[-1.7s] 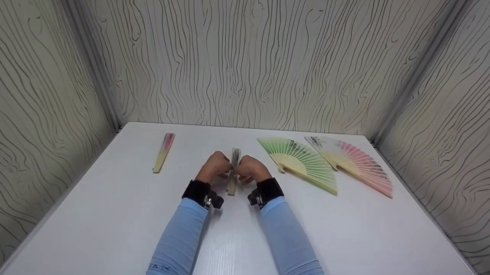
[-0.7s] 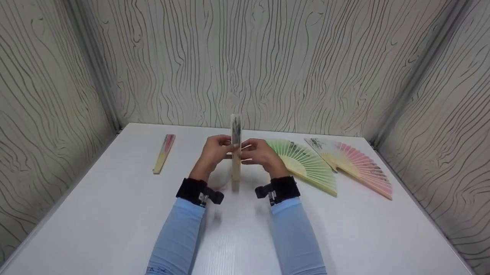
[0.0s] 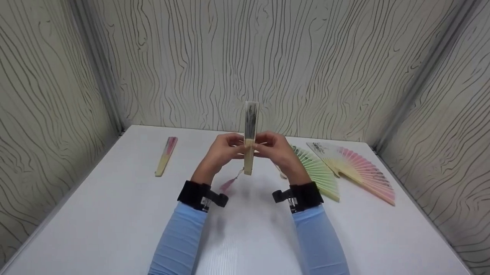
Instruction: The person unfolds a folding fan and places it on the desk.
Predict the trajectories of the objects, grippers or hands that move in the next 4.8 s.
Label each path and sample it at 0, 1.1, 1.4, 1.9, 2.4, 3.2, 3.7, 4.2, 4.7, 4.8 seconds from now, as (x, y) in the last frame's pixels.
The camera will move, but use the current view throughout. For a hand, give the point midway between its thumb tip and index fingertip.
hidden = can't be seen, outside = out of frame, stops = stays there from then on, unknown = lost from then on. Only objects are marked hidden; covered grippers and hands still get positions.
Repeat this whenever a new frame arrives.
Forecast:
white floral folding fan with pink tassel: (250, 137) (255, 137) (254, 136) (253, 134) (254, 132) (254, 129) (255, 124) (254, 120) stops
left hand: (255, 151) (259, 148) (257, 149) (253, 149) (252, 148) (250, 147) (248, 144) (246, 140) stops
right hand: (256, 149) (260, 148) (261, 149) (261, 151) (263, 149) (268, 146) (272, 143) (275, 141) stops

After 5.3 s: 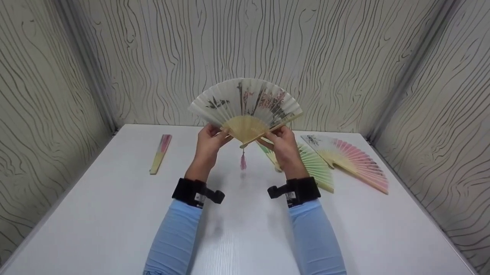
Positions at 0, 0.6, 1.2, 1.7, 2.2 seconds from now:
white floral folding fan with pink tassel: (246, 109) (243, 105) (239, 98) (228, 98) hidden
left hand: (233, 131) (229, 130) (222, 131) (210, 128) unknown

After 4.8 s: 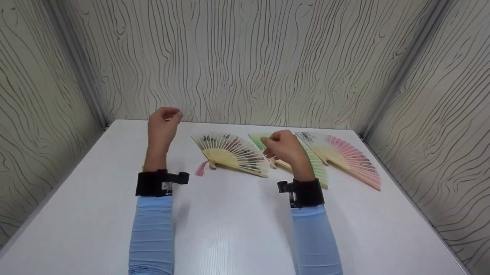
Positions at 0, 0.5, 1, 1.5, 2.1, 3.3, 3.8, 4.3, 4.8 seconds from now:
pink and white folding fan: (153, 149) (153, 149) (153, 149) (156, 152) (163, 166) (180, 157) (220, 151) (246, 140) (243, 134)
left hand: (186, 120) (159, 122) (167, 153) (168, 174) (169, 174) (183, 147) (228, 145) (246, 151) (249, 146)
right hand: (269, 150) (220, 156) (179, 157) (171, 173) (171, 174) (188, 164) (224, 161) (247, 153) (251, 148)

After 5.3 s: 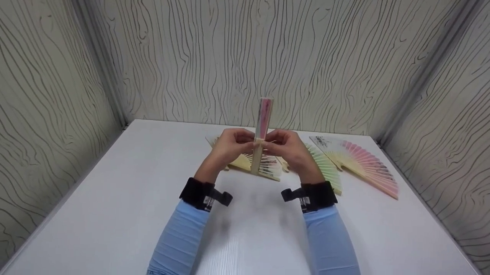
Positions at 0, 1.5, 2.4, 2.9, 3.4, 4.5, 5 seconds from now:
pink and white folding fan: (260, 136) (260, 127) (262, 128) (260, 122) (261, 120) (260, 112) (259, 106)
left hand: (263, 148) (255, 143) (256, 144) (251, 139) (251, 138) (245, 133) (241, 133)
right hand: (267, 150) (271, 143) (273, 143) (280, 139) (281, 138) (289, 136) (293, 135)

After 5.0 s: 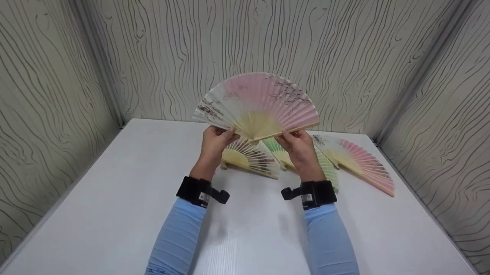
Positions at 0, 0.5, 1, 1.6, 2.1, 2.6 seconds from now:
pink and white folding fan: (257, 105) (255, 99) (250, 100) (230, 98) (182, 115) hidden
left hand: (240, 132) (235, 132) (230, 130) (209, 123) (157, 124) unknown
right hand: (290, 134) (288, 133) (287, 132) (283, 134) (219, 164) unknown

